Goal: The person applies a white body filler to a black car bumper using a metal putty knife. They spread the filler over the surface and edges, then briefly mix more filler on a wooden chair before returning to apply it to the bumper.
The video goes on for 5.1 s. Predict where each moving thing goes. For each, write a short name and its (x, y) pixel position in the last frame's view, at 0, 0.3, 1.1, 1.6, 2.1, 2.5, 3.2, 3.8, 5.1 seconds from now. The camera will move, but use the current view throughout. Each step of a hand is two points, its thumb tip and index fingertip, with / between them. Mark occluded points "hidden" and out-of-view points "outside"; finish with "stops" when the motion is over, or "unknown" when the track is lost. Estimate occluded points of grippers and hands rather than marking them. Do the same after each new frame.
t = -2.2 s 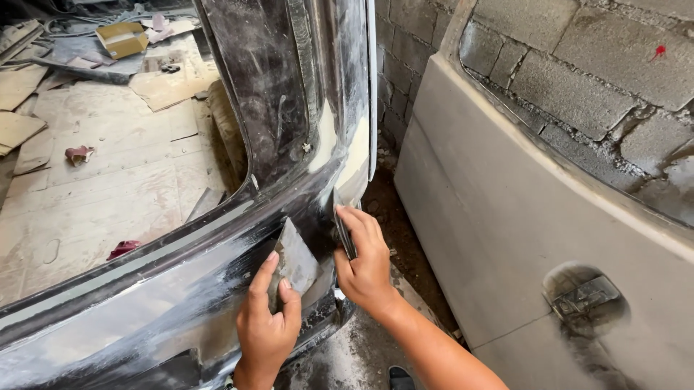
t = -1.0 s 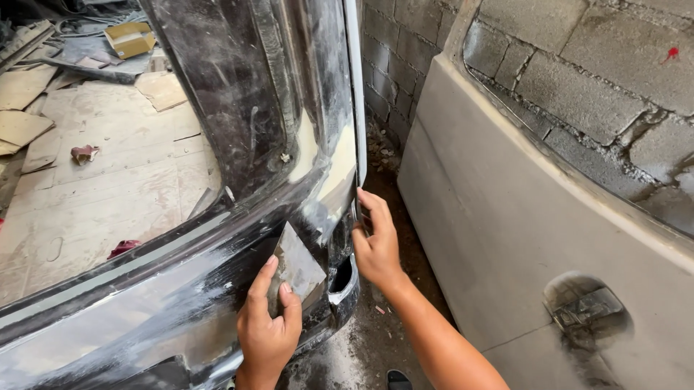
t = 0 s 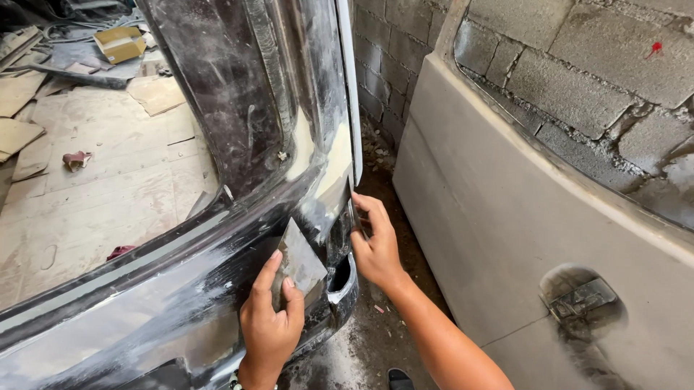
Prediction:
metal putty spreader blade: (298, 262) (278, 272) (255, 282) (250, 287) (251, 289) (257, 286) (255, 286) (250, 291) (253, 280)
darker metal putty spreader blade: (355, 213) (327, 237) (329, 233) (341, 239) (313, 246) (350, 222) (328, 250) (324, 247) (306, 244)
left hand: (289, 279)/(272, 252) (270, 291)/(251, 265) (245, 302)/(223, 277) (239, 307)/(216, 282) (239, 310)/(216, 285) (244, 306)/(221, 283) (241, 306)/(216, 282) (237, 312)/(212, 289) (245, 299)/(224, 272)
right hand: (357, 228)/(353, 194) (328, 255)/(327, 219) (329, 249)/(328, 214) (345, 253)/(338, 221) (310, 263)/(312, 227) (354, 237)/(347, 209) (334, 263)/(317, 229) (331, 261)/(321, 229) (304, 265)/(307, 230)

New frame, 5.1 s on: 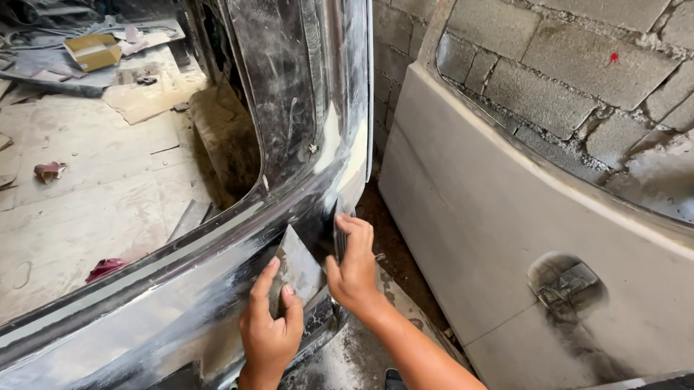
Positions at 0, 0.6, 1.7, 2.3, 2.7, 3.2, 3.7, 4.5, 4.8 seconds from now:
metal putty spreader blade: (296, 268) (296, 263) (320, 268) (355, 281) (338, 278) (324, 264) (322, 256) (301, 273) (300, 282)
darker metal putty spreader blade: (339, 233) (340, 241) (383, 311) (383, 294) (394, 190) (379, 172) (368, 180) (335, 220) (328, 232)
left hand: (288, 286)/(270, 260) (285, 281)/(267, 256) (309, 284)/(287, 256) (357, 303)/(339, 283) (334, 296)/(320, 270) (318, 284)/(300, 258) (314, 276)/(298, 248) (294, 293)/(275, 265) (291, 302)/(272, 274)
right hand: (337, 254)/(341, 219) (344, 261)/(337, 229) (405, 324)/(395, 293) (396, 303)/(385, 275) (407, 200)/(395, 171) (391, 185)/(379, 156) (370, 191)/(367, 161) (337, 236)/(333, 199) (335, 252)/(328, 216)

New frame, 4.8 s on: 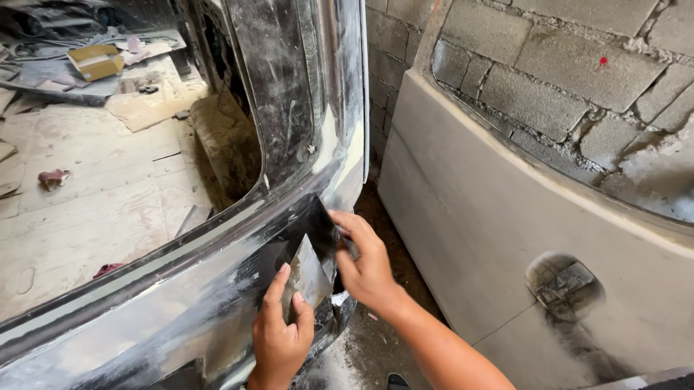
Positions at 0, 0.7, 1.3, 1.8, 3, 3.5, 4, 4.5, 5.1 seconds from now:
metal putty spreader blade: (308, 275) (327, 262) (332, 230) (327, 223) (328, 229) (331, 224) (332, 227) (333, 227) (340, 240)
darker metal putty spreader blade: (334, 227) (384, 176) (386, 171) (386, 172) (359, 214) (396, 184) (394, 186) (373, 210) (392, 245)
left hand: (299, 295)/(281, 267) (316, 282)/(299, 254) (322, 249)/(314, 221) (317, 243)/(311, 216) (317, 245)/(304, 218) (320, 241)/(308, 214) (322, 243)/(308, 216) (323, 244)/(310, 217) (326, 250)/(305, 221)
right hand: (342, 247)/(335, 212) (394, 186)/(386, 160) (397, 182)/(388, 157) (397, 184)/(387, 159) (366, 232)/(360, 197) (407, 194)/(396, 170) (402, 198)/(390, 171) (379, 227)/(373, 194) (405, 266)/(394, 239)

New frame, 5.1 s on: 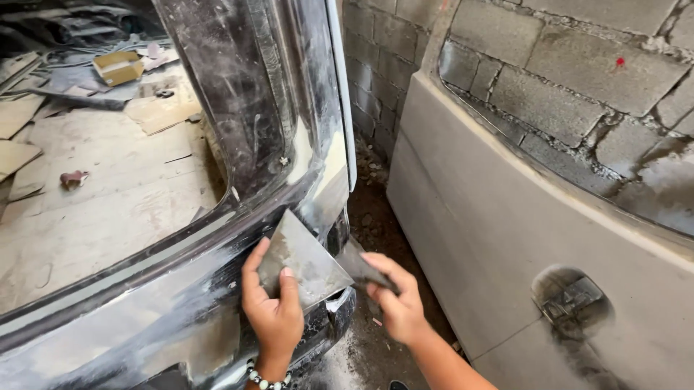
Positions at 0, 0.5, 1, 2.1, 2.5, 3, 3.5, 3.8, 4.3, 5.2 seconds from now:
metal putty spreader blade: (301, 261) (336, 263) (377, 383) outside outside outside outside outside outside outside
darker metal putty spreader blade: (362, 265) (387, 307) (446, 330) outside outside outside outside outside outside outside
left hand: (286, 270)/(264, 240) (320, 263)/(307, 234) (364, 362)/(378, 332) outside outside outside outside outside outside outside
right hand: (375, 288)/(364, 260) (399, 320)/(387, 297) (466, 304)/(453, 299) outside outside outside outside outside outside outside

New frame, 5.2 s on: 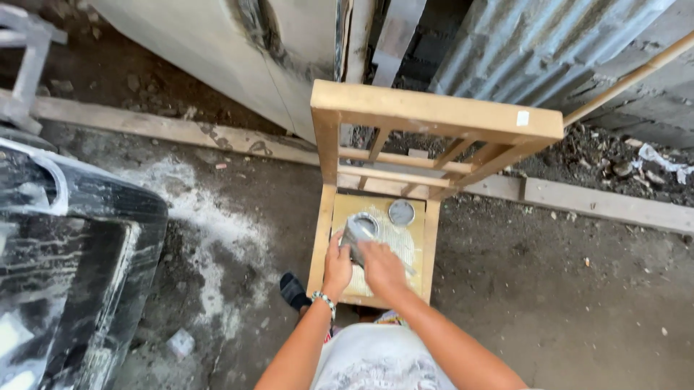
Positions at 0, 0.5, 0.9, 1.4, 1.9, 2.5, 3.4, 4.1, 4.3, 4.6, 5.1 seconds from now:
metal putty spreader blade: (351, 235) (361, 244) (381, 267) (363, 235) (346, 239) (326, 244) (336, 257) stops
darker metal putty spreader blade: (359, 238) (386, 231) (400, 229) (402, 266) (380, 266) (397, 276) (392, 287) (393, 292) (387, 297) (394, 298) (393, 297)
wooden mixing stick: (402, 263) (402, 263) (402, 263) (402, 263) (402, 263) (402, 263) (390, 245) (388, 246) (383, 258) (390, 258) (390, 258)
left hand: (346, 245)/(343, 232) (344, 247)/(345, 234) (377, 254)/(375, 255) (352, 225)/(344, 223) (336, 241)/(335, 239) (317, 245)/(314, 244) (324, 254)/(324, 253) (327, 257)/(327, 256) stops
right hand: (367, 262)/(361, 243) (394, 245)/(388, 229) (410, 207)/(396, 218) (410, 247)/(412, 248) (393, 257)/(388, 255) (396, 250)/(386, 259) (391, 248)/(392, 245) (389, 251)/(389, 246) (381, 259)/(380, 251) stops

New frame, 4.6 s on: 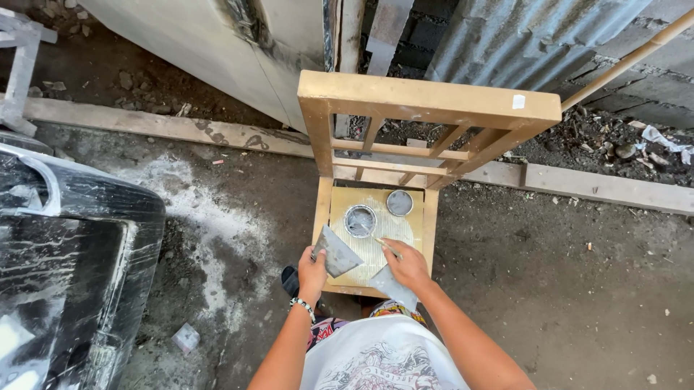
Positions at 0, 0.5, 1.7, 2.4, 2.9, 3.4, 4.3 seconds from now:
metal putty spreader blade: (336, 252) (336, 252) (338, 245) (341, 241) (346, 233) stops
darker metal putty spreader blade: (393, 286) (391, 285) (397, 280) (424, 274) (416, 302) (416, 307) (395, 275)
wooden mixing stick: (386, 246) (386, 246) (387, 236) (404, 238) (394, 251) (394, 252) (390, 232)
left hand: (324, 250)/(322, 249) (324, 250)/(324, 250) (326, 241)/(325, 239) (328, 237)/(327, 234) (332, 229)/(335, 228) stops
right hand: (383, 248)/(382, 240) (381, 247)/(379, 239) (389, 240)/(387, 233) (421, 242)/(417, 257) (408, 260)/(400, 257) (403, 263)/(396, 251) (394, 237)/(396, 240)

